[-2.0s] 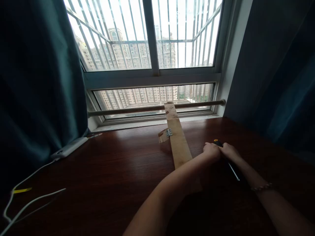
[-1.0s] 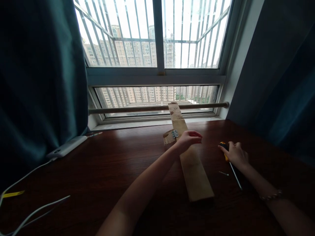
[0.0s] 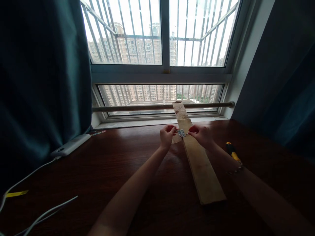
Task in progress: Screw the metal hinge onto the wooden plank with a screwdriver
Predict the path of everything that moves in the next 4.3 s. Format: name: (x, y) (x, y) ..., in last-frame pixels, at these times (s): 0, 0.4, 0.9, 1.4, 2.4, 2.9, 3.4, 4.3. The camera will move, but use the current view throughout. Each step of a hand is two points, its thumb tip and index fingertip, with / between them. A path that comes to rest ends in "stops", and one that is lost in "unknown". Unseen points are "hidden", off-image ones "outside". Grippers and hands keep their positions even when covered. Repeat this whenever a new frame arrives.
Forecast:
left hand: (178, 127)/(176, 128) (176, 130)/(175, 131) (177, 130)/(176, 130) (177, 129)/(176, 130) (181, 134)/(183, 132) (176, 132)/(174, 125) (172, 132)/(174, 135) (178, 127)/(175, 124)
right hand: (190, 132)/(191, 131) (185, 133)/(183, 134) (182, 143)/(180, 122) (180, 141)/(178, 127) (180, 141)/(179, 128) (180, 141)/(179, 127) (180, 142)/(178, 125) (234, 161)/(239, 164)

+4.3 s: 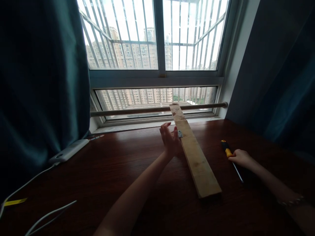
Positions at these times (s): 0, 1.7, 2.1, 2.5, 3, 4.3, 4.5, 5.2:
black and yellow screwdriver: (230, 155) (159, 135) (165, 144) (163, 144) (160, 139) (165, 121) stops
left hand: (175, 127)/(173, 125) (160, 128)/(158, 129) (169, 138)/(167, 139) (169, 137)/(166, 138) (165, 131)/(161, 133) (171, 116)/(166, 119) stops

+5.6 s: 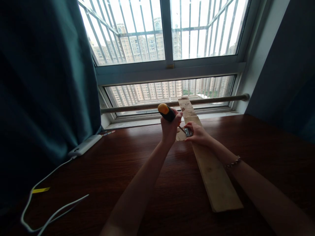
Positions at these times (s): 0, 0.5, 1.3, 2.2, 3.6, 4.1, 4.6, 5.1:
black and yellow screwdriver: (171, 117) (174, 117) (177, 111) (181, 112) (175, 112) (182, 110) (177, 111) (182, 112)
left hand: (182, 113)/(177, 117) (184, 113)/(179, 118) (183, 116)/(172, 105) (187, 115)/(180, 102) (182, 107)/(179, 109) (189, 114)/(180, 103) (186, 106)/(179, 103) (184, 104)/(187, 102)

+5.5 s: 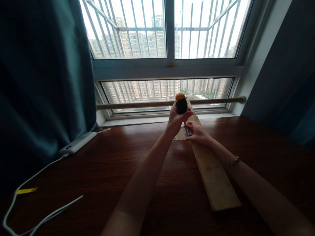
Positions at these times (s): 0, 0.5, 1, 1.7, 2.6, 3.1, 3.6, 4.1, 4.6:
black and yellow screwdriver: (183, 111) (190, 109) (191, 111) (184, 108) (185, 109) (184, 107) (192, 112) (196, 110) (184, 111)
small wooden block: (180, 135) (181, 136) (183, 136) (180, 135) (181, 135) (181, 135) (174, 130) (181, 135) (182, 136)
left hand: (188, 108)/(188, 107) (194, 109)/(194, 110) (198, 116)/(196, 112) (191, 112)/(187, 110) (192, 112)/(187, 111) (186, 110)/(188, 110) (200, 118)/(194, 117) (196, 117)/(198, 114) (191, 116)/(189, 118)

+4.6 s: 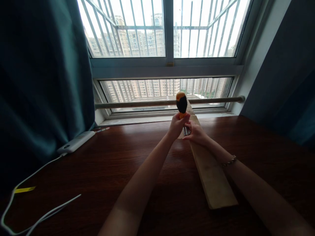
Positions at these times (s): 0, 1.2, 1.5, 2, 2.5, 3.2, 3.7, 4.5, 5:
black and yellow screwdriver: (183, 110) (180, 109) (184, 108) (183, 112) (189, 110) (184, 110) (182, 107) (169, 104) (172, 107)
left hand: (189, 115)/(187, 117) (187, 114)/(184, 112) (188, 115)/(187, 108) (194, 115)/(188, 118) (192, 116)/(191, 113) (192, 115)/(189, 114) (187, 110)/(188, 107) (174, 103)/(170, 101) (176, 107)/(172, 105)

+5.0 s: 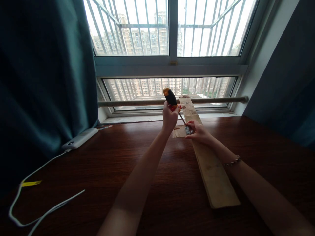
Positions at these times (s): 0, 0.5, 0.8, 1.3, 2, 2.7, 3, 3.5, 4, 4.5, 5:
black and yellow screwdriver: (175, 106) (178, 106) (179, 108) (172, 107) (165, 104) (208, 114) (177, 111) (175, 111) (178, 112) stops
left hand: (180, 106)/(176, 104) (182, 107)/(178, 104) (187, 107)/(179, 106) (177, 101)/(173, 104) (171, 96)/(168, 100) (220, 120)/(213, 119) (189, 103)/(182, 109) (183, 102)/(176, 109) (186, 104)/(180, 109) stops
right hand: (186, 138)/(187, 124) (185, 138)/(186, 124) (185, 138)/(186, 124) (186, 138)/(186, 124) (186, 138)/(186, 123) (210, 112)/(205, 107) unknown

